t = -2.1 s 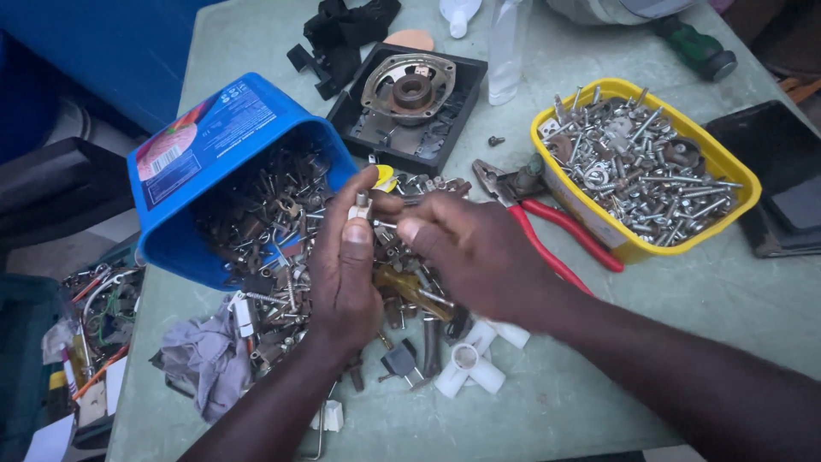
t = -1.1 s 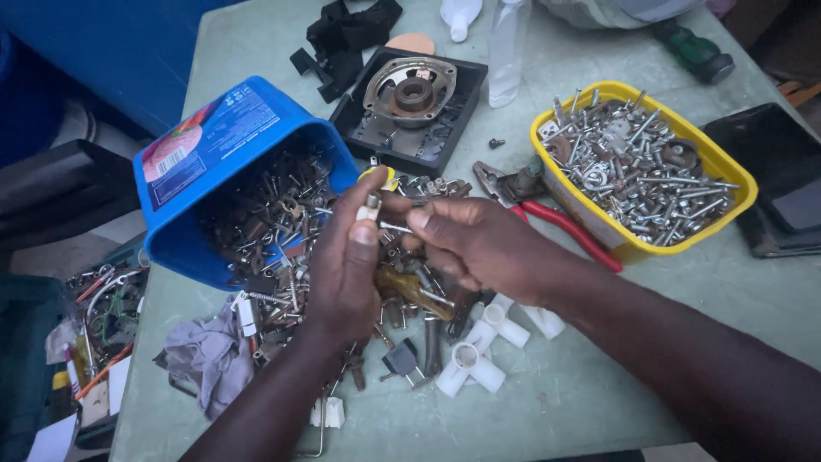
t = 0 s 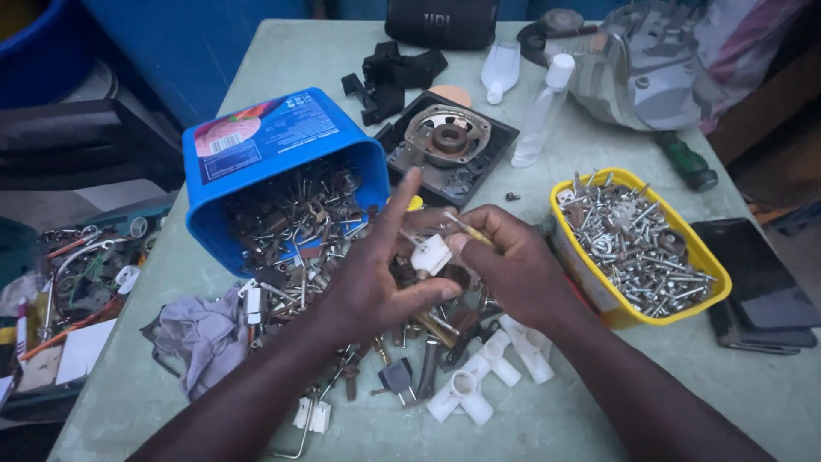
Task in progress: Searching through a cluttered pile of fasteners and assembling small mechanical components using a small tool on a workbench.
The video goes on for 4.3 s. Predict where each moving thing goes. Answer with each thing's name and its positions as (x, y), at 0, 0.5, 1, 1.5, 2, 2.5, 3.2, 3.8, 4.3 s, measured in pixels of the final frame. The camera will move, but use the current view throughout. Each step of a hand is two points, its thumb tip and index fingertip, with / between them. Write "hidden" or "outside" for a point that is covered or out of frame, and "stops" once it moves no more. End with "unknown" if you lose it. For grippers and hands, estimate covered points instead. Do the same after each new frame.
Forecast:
small white plastic and metal fitting: (431, 254) (437, 251) (445, 239) (435, 264) (444, 253) (435, 279) (519, 324) (592, 363) (609, 349)
small yellow screwdriver: (471, 231) (471, 222) (485, 214) (466, 240) (477, 229) (476, 251) (601, 341) (639, 353) (644, 348)
lilac cloth rag: (201, 336) (201, 336) (201, 336) (201, 336) (201, 336) (201, 336) (217, 330) (383, 307) (554, 350)
left hand: (457, 289)/(412, 169) (422, 239)/(436, 245) (372, 199)/(401, 193) (340, 176)/(366, 165) (102, 149)/(196, 146) (199, 316)/(185, 285) (162, 328)/(160, 324) (336, 291)/(337, 277) (521, 335)/(547, 319)
right hand: (455, 240)/(452, 242) (457, 233)/(448, 230) (469, 227)/(461, 226) (446, 249)/(448, 241) (459, 239)/(462, 229) (458, 261)/(470, 244) (575, 340)/(587, 325) (619, 354)/(618, 337) (629, 350)/(629, 331)

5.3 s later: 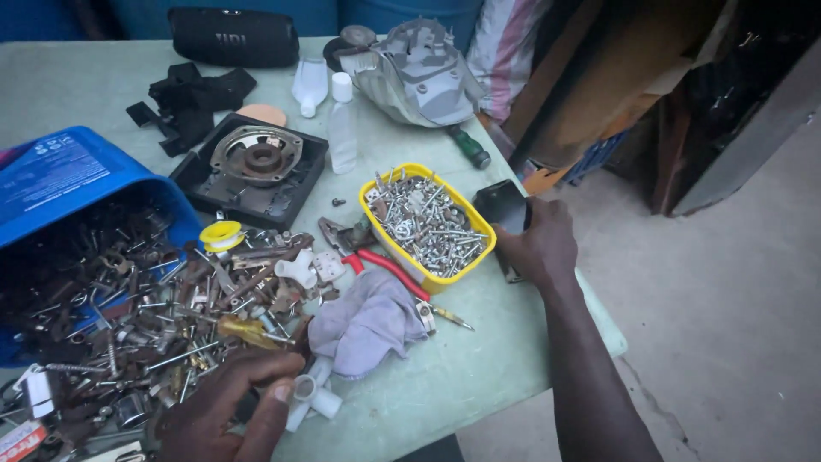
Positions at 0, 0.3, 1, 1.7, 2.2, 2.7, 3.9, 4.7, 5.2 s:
black smartphone: (503, 209) (510, 204) (518, 195) (516, 197) (499, 211) (451, 233) (451, 233) hidden hidden
yellow tape spool: (222, 236) (222, 236) (222, 236) (222, 236) (222, 236) (222, 236) (222, 236) (217, 249) (211, 251)
left hand: (282, 379)/(297, 361) (283, 369)/(298, 355) (287, 368)/(302, 355) (283, 374)/(299, 363) (266, 383)/(280, 365) (113, 302)/(82, 264) (164, 287)/(171, 266) (158, 270)/(151, 251) outside
right hand: (488, 224)/(516, 208) (491, 223)/(528, 197) (493, 218)/(542, 203) (492, 220)/(539, 197) (488, 231)/(509, 212) (498, 288)/(502, 291) (431, 339)/(426, 336) (437, 329)/(436, 316) (459, 271)/(455, 266)

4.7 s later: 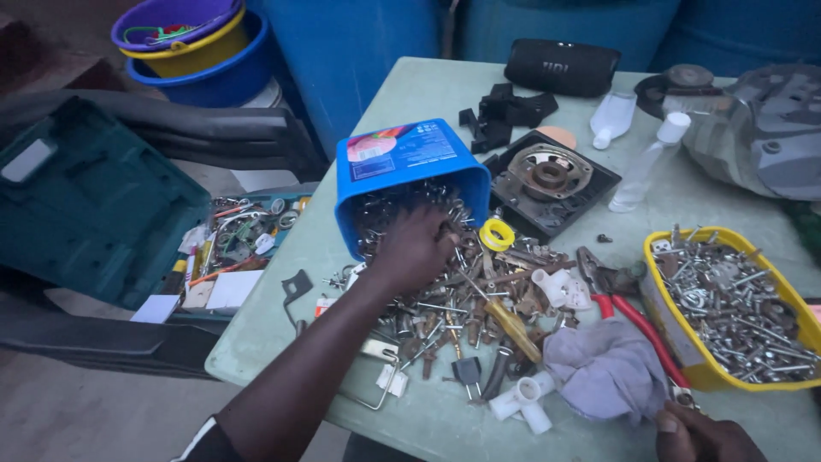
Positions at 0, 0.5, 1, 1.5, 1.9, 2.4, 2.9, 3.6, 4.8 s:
flat black metal bracket: (296, 286) (293, 286) (294, 289) (317, 285) (312, 298) (348, 304) (359, 303) hidden hidden
cream notched metal plate: (380, 349) (380, 349) (380, 349) (380, 349) (380, 349) (380, 349) (380, 349) (366, 360) (518, 263)
thin bent metal rod: (377, 404) (377, 404) (377, 404) (377, 404) (377, 404) (377, 404) (377, 404) (377, 404) (442, 300)
left hand: (457, 233)/(452, 218) (290, 288)/(289, 267) (290, 306)/(296, 278) (310, 295)/(311, 278) (313, 300)/(308, 276) (314, 315)/(326, 281) (332, 314)/(346, 304) (323, 303)/(328, 293) (321, 301)/(326, 295)
right hand: (664, 420)/(665, 405) (706, 372)/(700, 364) unknown

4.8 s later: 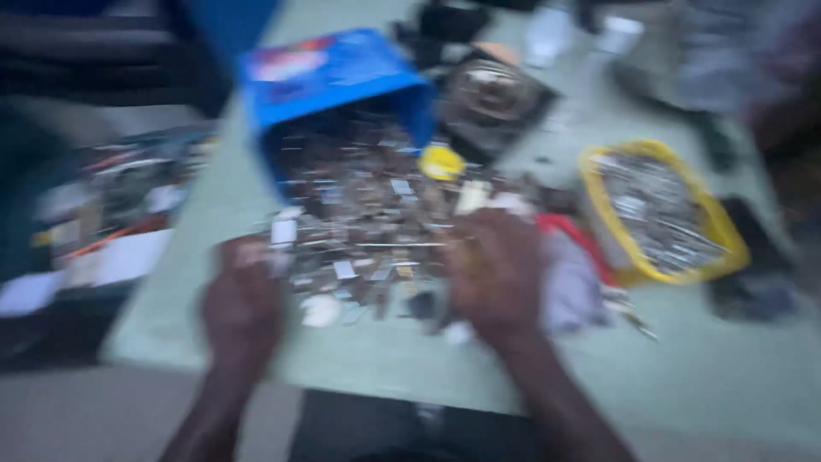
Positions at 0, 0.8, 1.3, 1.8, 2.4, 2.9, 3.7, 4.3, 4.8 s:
orange and white razor blade packet: (260, 255) (290, 259) (311, 261) (334, 267) (346, 271) (401, 322) (513, 236) (502, 238) (502, 237)
cream notched metal plate: (472, 199) (480, 216) stops
thin bent metal rod: (398, 245) (428, 249) stops
left hand: (259, 261)/(264, 254) (289, 276)/(281, 270) (299, 257)/(312, 262) (317, 257)/(341, 277) (330, 264)/(338, 263) (262, 340)/(290, 311) (401, 231)/(398, 221) (356, 162)/(350, 152) (409, 179)/(413, 150)
right hand: (451, 243)/(456, 231) (461, 303)/(461, 296) (407, 310)/(408, 299) (348, 271)/(343, 254) (357, 276)/(350, 257) (406, 330)/(404, 313) (519, 249)/(522, 236) (514, 250)/(514, 244) (512, 251)/(513, 241)

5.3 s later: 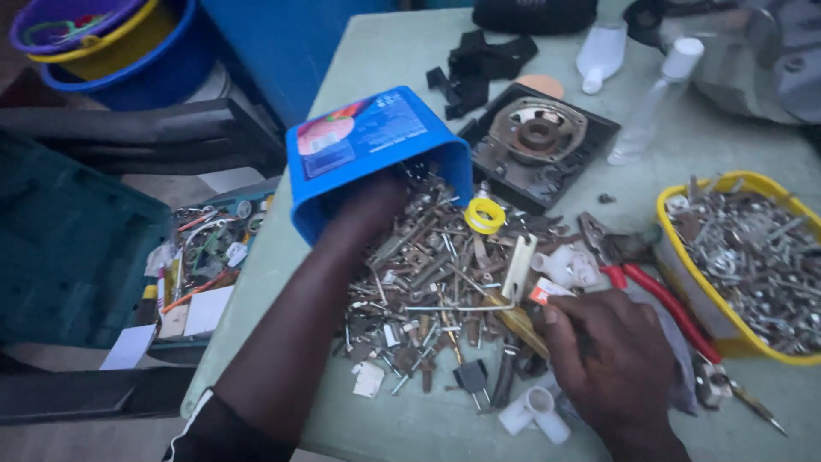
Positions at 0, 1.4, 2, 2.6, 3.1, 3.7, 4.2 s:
orange and white razor blade packet: (549, 293) (558, 295) (559, 290) (537, 296) (535, 309) hidden hidden
left hand: (415, 183)/(419, 175) (398, 184)/(384, 162) (391, 204)/(384, 179) (392, 201)/(400, 195) (388, 215)/(404, 207) (314, 211)/(329, 190) (314, 202)/(288, 208)
right hand: (554, 315)/(554, 301) (551, 316)/(552, 303) (549, 315)/(550, 302) (557, 314)/(555, 306) (512, 290)/(513, 276) (379, 258)/(372, 237) (403, 272)/(413, 253)

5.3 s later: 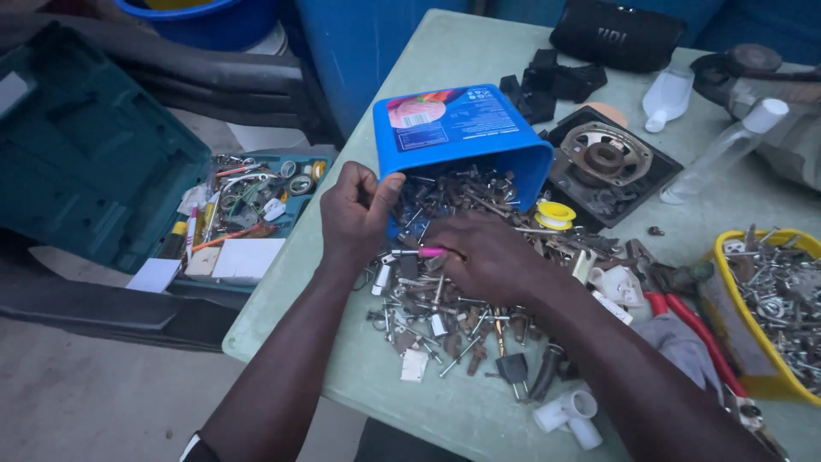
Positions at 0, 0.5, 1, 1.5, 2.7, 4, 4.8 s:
metal latch with steel rod: hidden hidden (499, 232) (533, 246) (558, 216) (549, 225) (601, 181)
left hand: (399, 175)/(372, 197) (394, 174)/(372, 196) (455, 217)/(471, 206) (481, 253)/(509, 258) (522, 221)/(541, 209) (518, 216)/(536, 214) (502, 208)/(520, 178)
right hand: (441, 255)/(424, 251) (474, 267)/(448, 249) (533, 256)/(522, 237) (560, 254)/(547, 244) (613, 215)/(610, 195) (580, 238)/(583, 208) (703, 195)/(656, 209)

